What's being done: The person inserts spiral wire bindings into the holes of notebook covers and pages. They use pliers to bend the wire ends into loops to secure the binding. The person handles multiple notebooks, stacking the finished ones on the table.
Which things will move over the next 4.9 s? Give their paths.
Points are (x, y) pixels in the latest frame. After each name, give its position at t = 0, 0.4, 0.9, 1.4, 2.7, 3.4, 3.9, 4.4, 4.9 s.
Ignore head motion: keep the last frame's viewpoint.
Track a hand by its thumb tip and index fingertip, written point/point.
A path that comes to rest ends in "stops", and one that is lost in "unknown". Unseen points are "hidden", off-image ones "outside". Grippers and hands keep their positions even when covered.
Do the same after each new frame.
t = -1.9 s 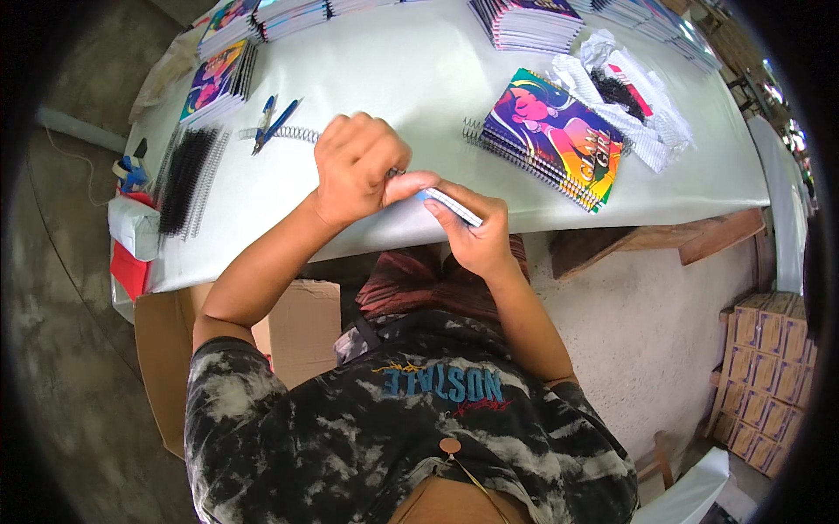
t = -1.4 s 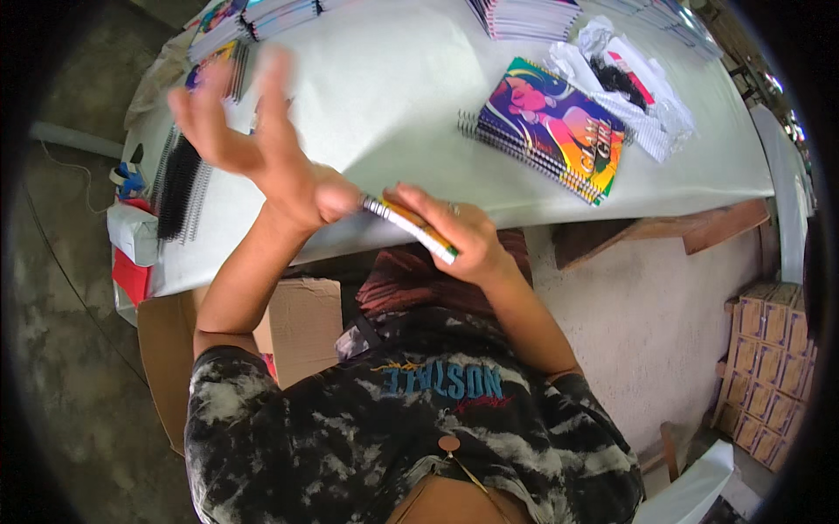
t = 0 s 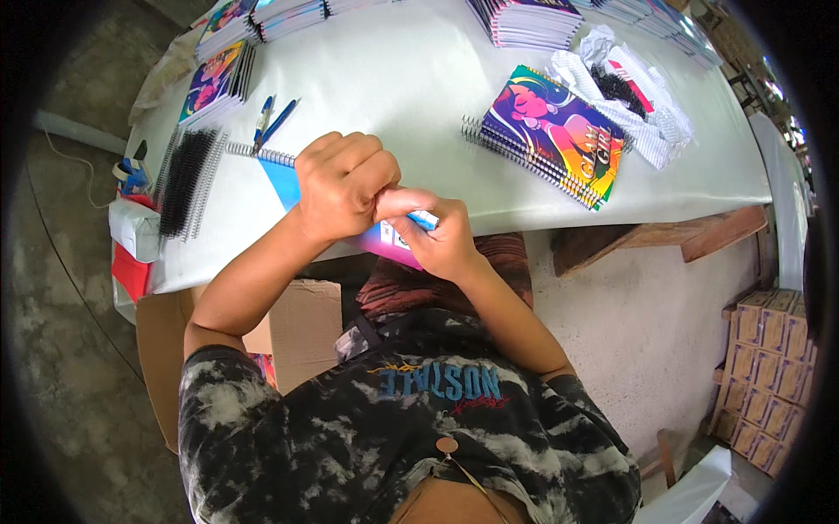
colorful Glam Girl notebook: (343, 210) (348, 186) (330, 184) (449, 267) (568, 127) (490, 124) (482, 107) (467, 108) (467, 108)
black spiral wire coil: (308, 165) (339, 173) (326, 160) (475, 179) (579, 99) (521, 96) (517, 85) stops
stack of spiral-bound colorful notebooks: (551, 139) (551, 139) (551, 139) (551, 139) (560, 139) (489, 136) (485, 123) (475, 127) (475, 127)
blue-handled pliers: (271, 124) (271, 124) (271, 124) (271, 124) (271, 124) (271, 124) (271, 124) (295, 172) (397, 197)
left hand: (420, 204)/(381, 163) (409, 297)/(396, 220) (434, 261)/(393, 150) (406, 178)/(416, 174) (507, 89)/(496, 77) (410, 121)/(408, 93) (304, 192)/(301, 191) (308, 193)/(281, 169) (387, 186)/(420, 186)
right hand: (387, 218)/(381, 196) (406, 212)/(385, 176) (391, 227)/(382, 183) (434, 190)/(437, 164) (609, 172)/(626, 166) (534, 170)/(560, 161) (411, 142)/(409, 107) (398, 152)/(389, 143) (385, 155)/(389, 148)

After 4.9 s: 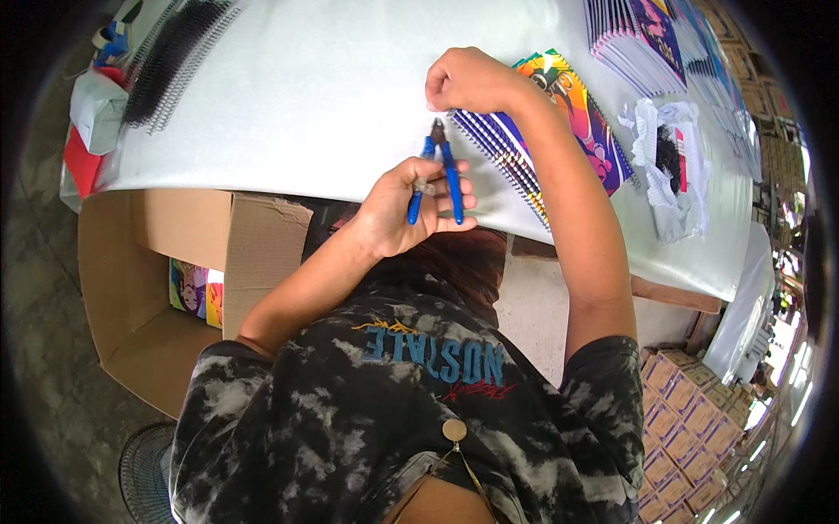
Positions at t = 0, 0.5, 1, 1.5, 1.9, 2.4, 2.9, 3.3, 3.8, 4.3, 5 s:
blue-handled pliers: (435, 168) (444, 157) (447, 157) (446, 161) (452, 170) (465, 171) (456, 181) (457, 183) (467, 161) (458, 139) (433, 159)
left hand: (429, 151)/(463, 165) (440, 136)/(468, 169) (441, 124)/(477, 166) (443, 139)/(470, 172) (445, 134)/(480, 171) (457, 135)/(488, 177) (445, 144)/(479, 185) (445, 149)/(480, 188) (451, 124)/(493, 165) (471, 150)/(440, 157) (443, 128)/(447, 169)
right hand: (433, 108)/(438, 100) (431, 101)/(437, 95) (430, 99)/(433, 93) (427, 98)/(443, 90) (428, 94)/(439, 86) (427, 88)/(436, 82) (486, 30)/(483, 30) (681, 110)/(687, 108) (489, 127)/(477, 92) (488, 146)/(484, 88) (487, 138)/(486, 84)

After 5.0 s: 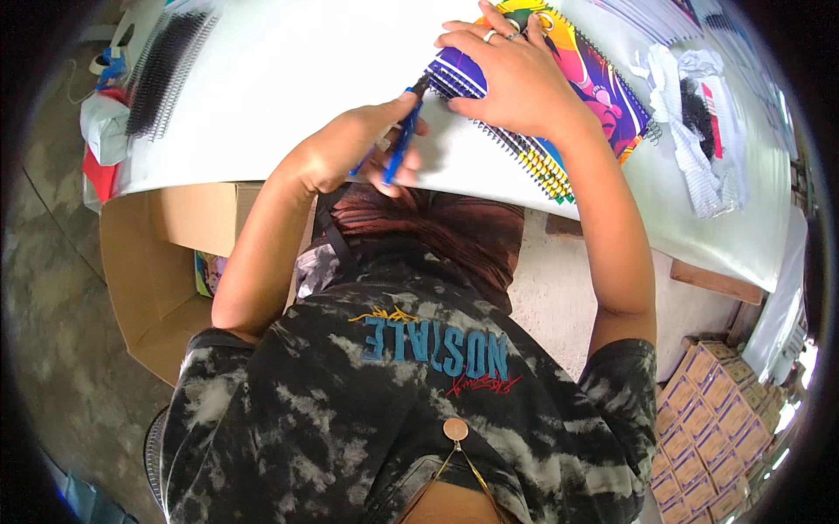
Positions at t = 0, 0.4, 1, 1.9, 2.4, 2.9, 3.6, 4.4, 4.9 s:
colorful Glam Girl notebook: (548, 83) (548, 83) (548, 83) (526, 83) (526, 83) (528, 71) stops
black spiral wire coil: (604, 60) (604, 60) (604, 60) (546, 150) (548, 148) (478, 110) stops
stack of spiral-bound colorful notebooks: (541, 97) (541, 97) (541, 97) (525, 93) stops
blue-handled pliers: (399, 127) (406, 101) (401, 100) (316, 60) (316, 60) (316, 60) (392, 153) (417, 156) (422, 145)
left hand: (405, 92)/(425, 137) (421, 99)/(404, 123) (412, 117)/(394, 127) (505, 27)/(528, 12) (451, 113)/(420, 68) (342, 44)/(330, 12) (388, 165)/(428, 148) (403, 128)/(451, 155) (405, 109)/(460, 144)
right hand: (462, 97)/(452, 38) (460, 103)/(453, 39) (463, 101)/(452, 32) (589, 140)/(570, 139) (631, 97)/(616, 78) (581, 172)/(628, 157) (403, 84)/(397, 80) (409, 96)/(404, 76) (396, 84)/(394, 69)

